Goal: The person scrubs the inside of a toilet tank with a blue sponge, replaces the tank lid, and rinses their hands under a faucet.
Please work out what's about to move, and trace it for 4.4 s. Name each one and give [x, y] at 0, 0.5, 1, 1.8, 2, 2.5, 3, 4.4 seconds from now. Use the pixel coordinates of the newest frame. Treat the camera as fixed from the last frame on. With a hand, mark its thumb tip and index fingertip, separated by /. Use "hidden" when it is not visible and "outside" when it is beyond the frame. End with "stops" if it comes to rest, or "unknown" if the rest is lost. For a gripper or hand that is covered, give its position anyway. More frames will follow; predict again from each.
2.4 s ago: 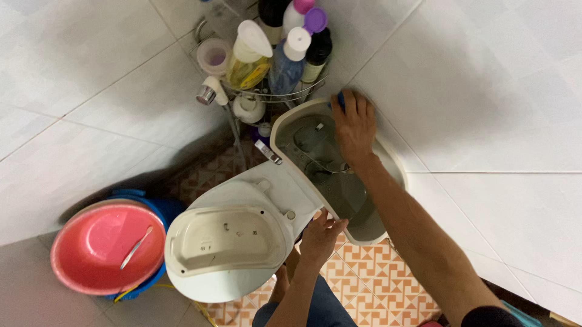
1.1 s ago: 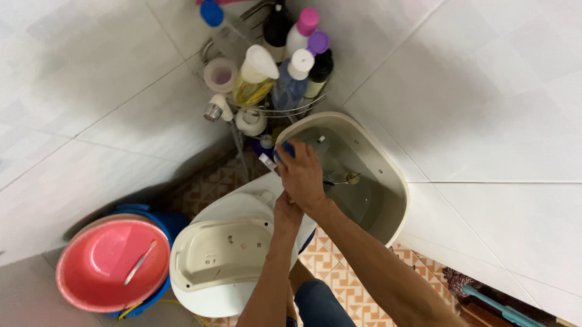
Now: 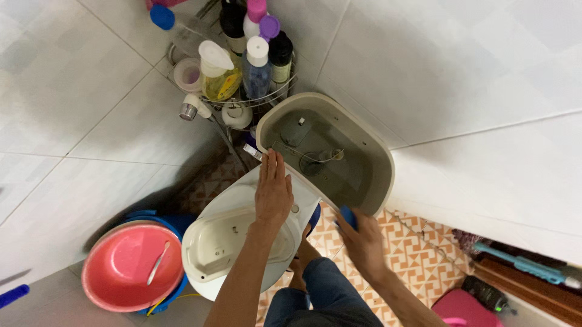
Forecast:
blue scrubbing sponge: [346, 217] [352, 206] hidden hidden hidden [305, 172] hidden hidden
left hand: [288, 173]/[278, 152] [282, 184]/[280, 154] [272, 193]/[275, 158] [269, 189]/[270, 157] [269, 181]/[257, 150] [264, 176]/[253, 142] [269, 170]/[254, 145] [266, 168]/[251, 138]
right hand: [333, 223]/[335, 212] [347, 207]/[349, 202] [353, 206]/[358, 204] [320, 192]/[326, 196] [301, 170]/[307, 171] [303, 177]/[305, 176] [285, 143]/[291, 149] [354, 141]/[341, 139]

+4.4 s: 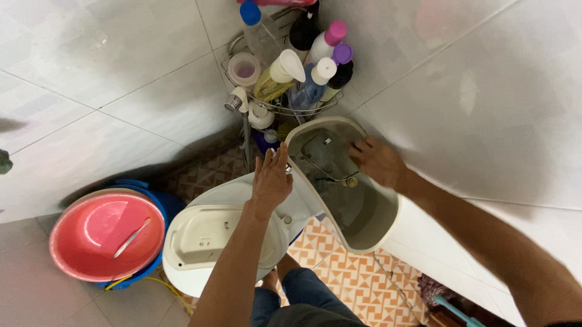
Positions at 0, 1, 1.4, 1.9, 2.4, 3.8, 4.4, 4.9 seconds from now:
blue scrubbing sponge: hidden [360, 223] [368, 220] [417, 257] [383, 218] [319, 180] [332, 202] [388, 198]
left hand: [288, 174]/[281, 142] [315, 165]/[312, 153] [330, 158]/[316, 155] [332, 155]/[316, 153] [324, 173]/[320, 151] [286, 191]/[289, 153] [280, 189]/[285, 152] [294, 195]/[301, 164]
right hand: [378, 169]/[365, 164] [362, 237]/[357, 225] [364, 232]/[370, 215] [411, 262]/[420, 252] [381, 233]/[383, 219] [320, 183]/[319, 182] [330, 206]/[328, 202] [385, 212]/[382, 207]

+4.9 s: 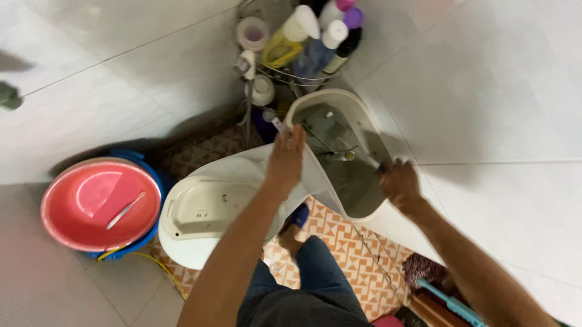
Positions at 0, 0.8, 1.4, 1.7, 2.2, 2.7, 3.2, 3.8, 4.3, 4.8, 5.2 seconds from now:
blue scrubbing sponge: [383, 168] [351, 199] [314, 146] [348, 207] [415, 183] [391, 126] [337, 95] [365, 106] [393, 211] [398, 213] [400, 197]
left hand: [293, 160]/[301, 129] [347, 211]/[334, 198] [346, 210]/[334, 199] [344, 222]/[338, 208] [355, 215]/[338, 200] [356, 212]/[340, 198] [351, 223]/[335, 209] [357, 222]/[343, 208] [353, 229]/[337, 213] [347, 229]/[336, 212] [350, 201]/[337, 198]
right hand: [380, 181]/[376, 178] [354, 210]/[350, 185] [315, 161]/[304, 143] [350, 221]/[340, 205] [408, 197]/[410, 177] [382, 142]/[386, 117] [337, 111]/[330, 89] [364, 118]/[366, 103] [390, 226]/[390, 208] [394, 229]/[394, 208] [393, 209]/[395, 191]

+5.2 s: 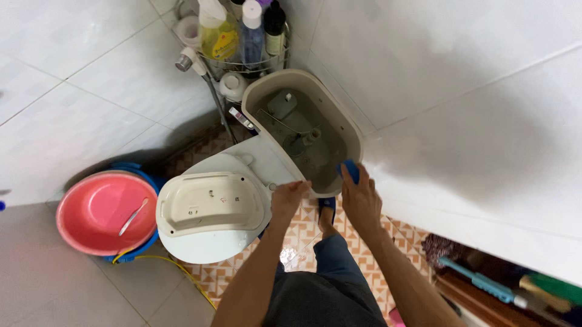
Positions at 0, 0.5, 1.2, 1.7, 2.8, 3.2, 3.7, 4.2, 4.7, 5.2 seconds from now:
blue scrubbing sponge: [349, 171] hidden hidden hidden [302, 154] [293, 140] [303, 156] [312, 156] [327, 171] [291, 139]
left hand: [308, 183]/[301, 183] [277, 133]/[270, 137] [281, 137]/[276, 141] [277, 143]/[276, 144] [278, 135]/[278, 143] [279, 135]/[275, 140] [278, 140]/[276, 143] [278, 131]/[275, 138] [279, 128]/[279, 136] [262, 132]/[262, 130]
right hand: [344, 184]/[342, 166] [308, 152]/[307, 157] [318, 170]/[323, 177] [322, 189]/[324, 187] [306, 156]/[309, 156] [296, 147]/[299, 139] [303, 158]/[305, 150] [308, 167]/[310, 154] [319, 183]/[320, 166] [283, 155]/[283, 135]

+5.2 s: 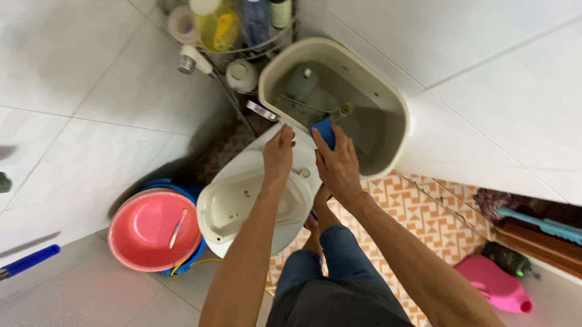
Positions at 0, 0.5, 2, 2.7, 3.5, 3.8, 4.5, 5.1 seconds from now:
blue scrubbing sponge: [324, 133] [265, 56] [318, 101] [311, 92] [327, 100] [321, 93] [348, 101] [327, 78]
left hand: [287, 128]/[286, 124] [266, 118]/[254, 99] [332, 97]/[313, 91] [313, 96]/[319, 102] [324, 124]/[321, 92] [338, 88]/[309, 86] [332, 103]/[329, 102] [315, 99]/[301, 91]
right hand: [317, 152]/[314, 130] [276, 80]/[256, 59] [357, 109]/[342, 110] [338, 106]/[325, 105] [333, 101]/[320, 106] [360, 136]/[353, 139] [340, 114]/[359, 92] [320, 94]/[338, 71]

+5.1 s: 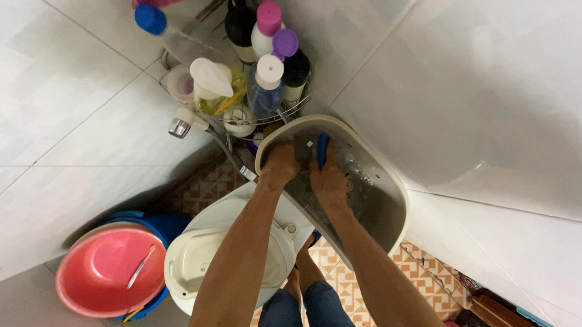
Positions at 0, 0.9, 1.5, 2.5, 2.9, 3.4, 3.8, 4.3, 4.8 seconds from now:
blue scrubbing sponge: [322, 150] [318, 172] [313, 155] [310, 166] [311, 170] [302, 151] [335, 151] [329, 138] [314, 144]
left hand: [308, 166]/[294, 153] [296, 153]/[295, 153] [295, 151]/[297, 145] [294, 139]/[297, 139] [292, 134]/[294, 141] [291, 130]/[293, 132] [298, 136]/[298, 131] [305, 168]/[300, 139] [289, 160]/[283, 133]
right hand: [314, 167]/[334, 144] [318, 187]/[325, 163] [327, 175]/[311, 153] [320, 178]/[313, 156] [316, 186]/[312, 164] [300, 165]/[305, 143] [334, 161]/[339, 145] [330, 144]/[334, 137] [315, 158]/[323, 138]

